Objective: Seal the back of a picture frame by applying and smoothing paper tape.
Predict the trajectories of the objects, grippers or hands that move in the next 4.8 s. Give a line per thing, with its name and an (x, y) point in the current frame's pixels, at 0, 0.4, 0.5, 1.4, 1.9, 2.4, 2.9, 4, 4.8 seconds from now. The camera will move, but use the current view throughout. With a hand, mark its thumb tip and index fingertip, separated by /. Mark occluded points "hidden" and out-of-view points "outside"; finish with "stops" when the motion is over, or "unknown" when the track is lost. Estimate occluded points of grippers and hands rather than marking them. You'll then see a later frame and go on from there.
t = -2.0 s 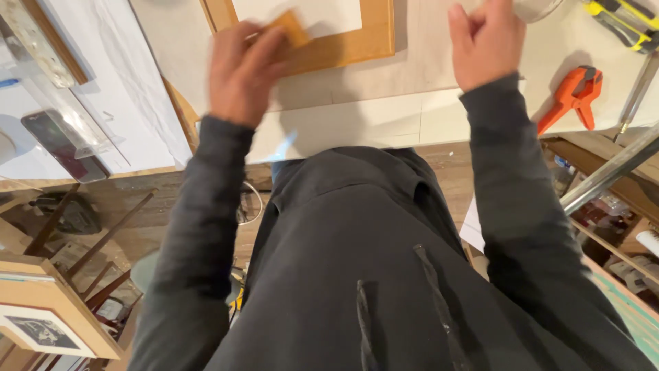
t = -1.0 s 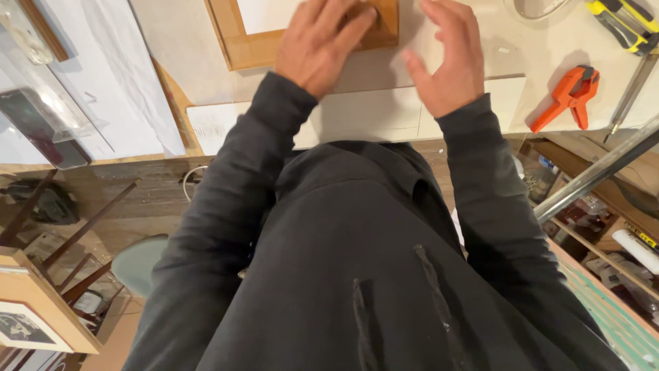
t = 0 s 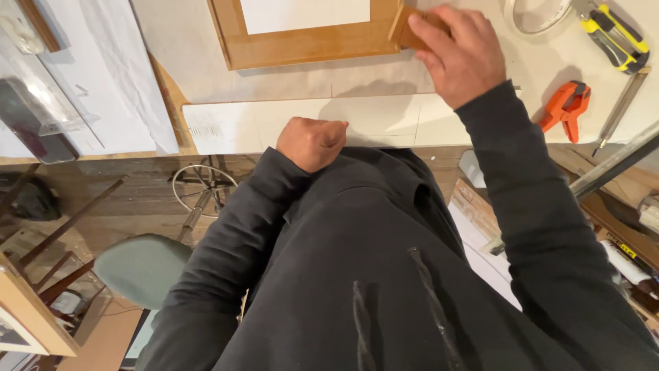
small ridged wooden block: (422, 31) (427, 54) (426, 58) (265, 59) (259, 56) (297, 43) (272, 57) (262, 55) (277, 44)
left hand: (346, 129)/(330, 138) (340, 131)/(332, 136) (337, 127)/(332, 130) (213, 124)/(199, 125) (198, 124)/(188, 127) (248, 70)/(231, 59) (256, 69)/(249, 46) (255, 61)/(252, 38) (235, 66)/(214, 56)
right hand: (426, 55)/(420, 25) (431, 75)/(428, 48) (432, 80)/(425, 55) (287, 68)/(254, 57) (280, 60)/(250, 54) (317, 50)/(300, 23) (290, 65)/(270, 49) (274, 63)/(258, 49) (286, 44)/(305, 29)

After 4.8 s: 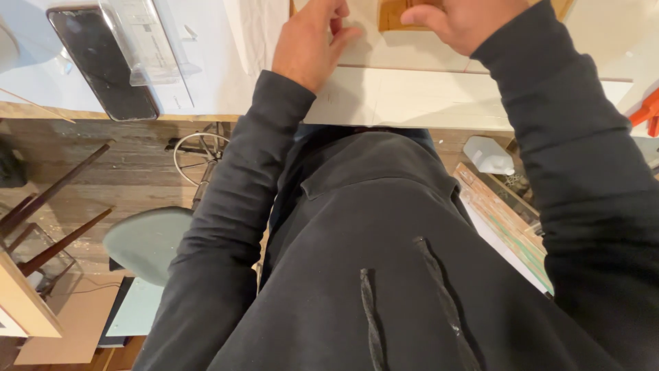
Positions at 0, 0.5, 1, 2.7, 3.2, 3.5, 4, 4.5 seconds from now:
small ridged wooden block: (402, 14) (436, 14) (475, 13) (415, 54) (411, 65) (412, 67) (394, 64) (384, 56)
left hand: (354, 33)/(338, 17) (371, 22)/(351, 23) (379, 26)/(361, 27) unknown

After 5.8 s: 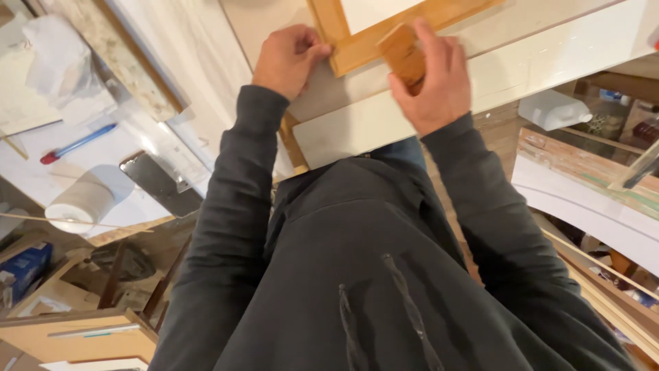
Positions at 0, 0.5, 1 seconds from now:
small ridged wooden block: (404, 56) outside hidden
left hand: (327, 47)/(318, 55) (307, 40)/(308, 52) (271, 23)/(283, 20)
right hand: (400, 80)/(421, 31) (514, 11)/outside outside

